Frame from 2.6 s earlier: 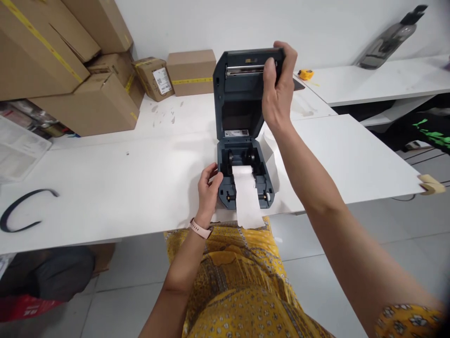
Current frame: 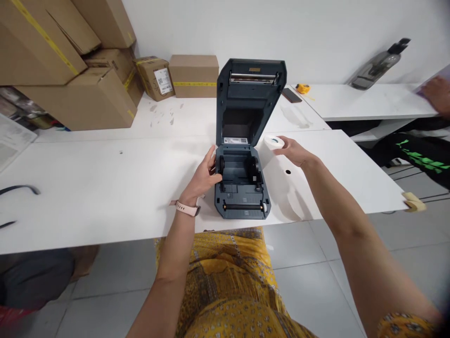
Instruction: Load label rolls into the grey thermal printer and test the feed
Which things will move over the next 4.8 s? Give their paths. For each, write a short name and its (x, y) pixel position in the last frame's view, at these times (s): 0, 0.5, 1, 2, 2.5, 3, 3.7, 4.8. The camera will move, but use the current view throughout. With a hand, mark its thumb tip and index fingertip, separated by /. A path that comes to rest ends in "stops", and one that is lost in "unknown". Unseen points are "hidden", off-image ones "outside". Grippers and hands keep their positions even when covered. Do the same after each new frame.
grey thermal label printer: (243, 146) (243, 146) (242, 148) (240, 149) (246, 188) (249, 194) (250, 172) (245, 173)
thick white label roll: (272, 145) (244, 164) (237, 173) stops
left hand: (225, 176)/(217, 144) (225, 178)/(217, 145) (223, 177)/(217, 145) (217, 160)/(219, 152) (190, 141)/(193, 124) (269, 172)/(263, 140) (267, 166)/(260, 139) (243, 221)/(238, 244)
right hand: (269, 155)/(268, 142) (248, 180)/(235, 158) (230, 185)/(228, 169) (285, 48)/(250, 66) (273, 217)/(248, 204) (262, 150)/(248, 168) (259, 146)/(247, 167) (262, 207)/(253, 185)

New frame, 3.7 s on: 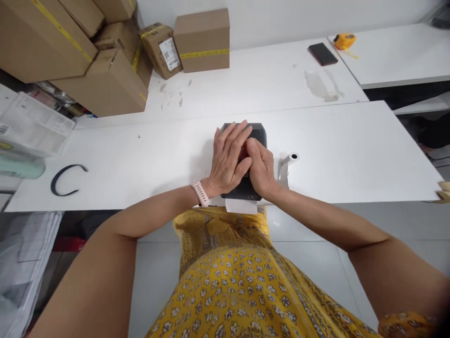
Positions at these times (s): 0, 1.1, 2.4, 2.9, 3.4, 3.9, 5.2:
grey thermal label printer: (241, 161) (240, 161) (242, 161) (243, 141) (243, 134) hidden (243, 135)
thick white label roll: (241, 156) (241, 156) (241, 156) (241, 156) (241, 156) (240, 155) (274, 143)
left hand: (255, 157)/(254, 129) (236, 202)/(233, 219) (220, 195)/(213, 172) (222, 160)/(214, 147) (226, 160)/(220, 140) unknown
right hand: (249, 139)/(240, 156) (253, 192)/(246, 172) (261, 194)/(270, 168) (274, 83)/(301, 21) (273, 70)/(301, 12) (230, 166)/(227, 142) (278, 149)/(274, 128)

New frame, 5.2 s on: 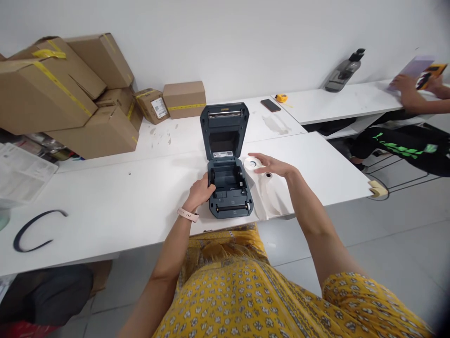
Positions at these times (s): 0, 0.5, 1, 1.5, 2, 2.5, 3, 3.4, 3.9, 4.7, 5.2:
grey thermal label printer: (227, 162) (227, 160) (228, 160) (228, 160) (228, 160) (228, 160) (228, 160) (228, 163) (230, 183) stops
thin white label roll: (267, 178) (268, 179) (228, 180) (231, 181) (229, 180) (228, 187) stops
left hand: (211, 185)/(212, 176) (211, 185)/(211, 176) (211, 186)/(212, 177) (216, 183)/(211, 173) (225, 191)/(225, 184) (232, 206)/(235, 210) (231, 220)/(236, 222) (232, 223)/(236, 225) (235, 237)/(227, 222) (220, 223)/(224, 236) (237, 222)/(235, 241)
right hand: (256, 170)/(249, 155) (267, 184)/(261, 178) (228, 185)/(225, 179) (227, 183)/(224, 180) (228, 184)/(225, 180) (225, 188)/(222, 184) (224, 150)/(222, 148) (250, 128)/(236, 115) (248, 216)/(233, 200) (253, 216)/(239, 199) (244, 209)/(233, 196)

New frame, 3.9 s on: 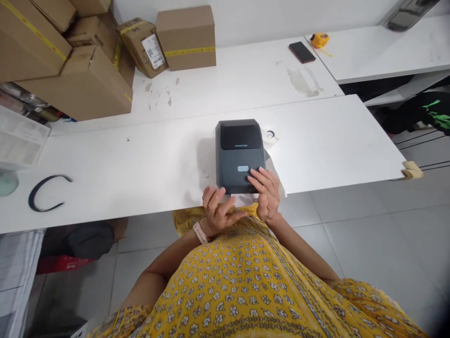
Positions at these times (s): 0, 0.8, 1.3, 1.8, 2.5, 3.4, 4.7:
grey thermal label printer: (240, 156) (241, 155) (240, 156) (238, 156) (241, 137) (242, 126) (239, 128)
thin white label roll: (238, 160) (238, 160) (238, 160) (238, 160) (238, 160) (238, 160) (333, 154)
left hand: (242, 214)/(236, 199) (228, 201)/(231, 212) (247, 200)/(243, 218) (222, 189)/(218, 171) (221, 174)/(214, 160) (223, 157)/(211, 141) (218, 157)/(216, 135)
right hand: (260, 194)/(245, 176) (267, 195)/(253, 176) (257, 188)/(245, 172) (254, 175)/(240, 169) (273, 98)/(293, 35) (243, 143)/(235, 142) (325, 160)/(319, 144)

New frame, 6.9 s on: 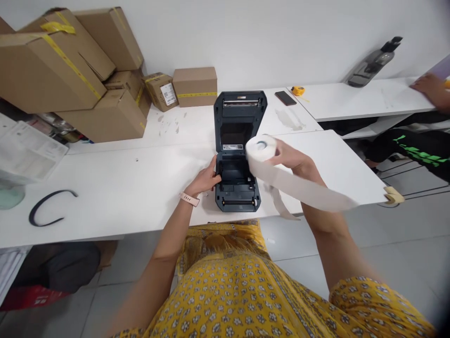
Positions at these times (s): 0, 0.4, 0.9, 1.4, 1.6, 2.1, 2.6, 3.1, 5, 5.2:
grey thermal label printer: (238, 153) (238, 153) (235, 153) (237, 172) (238, 177) stops
left hand: (221, 178)/(215, 155) (220, 179)/(215, 156) (220, 178)/(217, 156) (200, 172)/(190, 158) (223, 175)/(220, 153) (260, 188)/(254, 156) (241, 191)/(241, 181) (245, 214)/(246, 231) unknown

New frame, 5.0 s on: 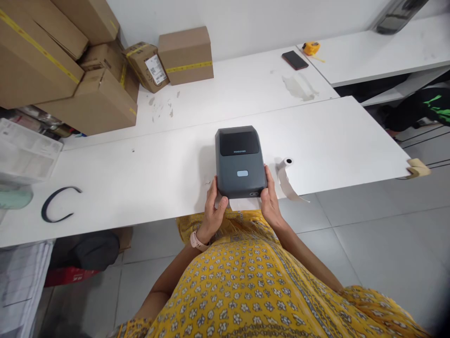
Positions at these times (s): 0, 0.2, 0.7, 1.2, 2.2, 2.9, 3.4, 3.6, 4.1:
grey thermal label printer: (240, 161) (240, 161) (241, 150) (237, 134) stops
thin white label roll: (285, 164) (285, 164) (285, 164) (285, 164) (285, 164) (285, 164) (285, 161) (261, 156) (240, 159)
thick white label roll: hidden hidden (237, 156) (237, 156) (254, 153) (266, 141) stops
right hand: (263, 189)/(267, 166) (262, 191)/(267, 167) (279, 122)/(275, 82) (261, 59)/(258, 35) (258, 167)/(237, 138) (269, 147)/(267, 129) (285, 169)/(278, 165) (264, 164)/(254, 154) (237, 165)/(235, 163)

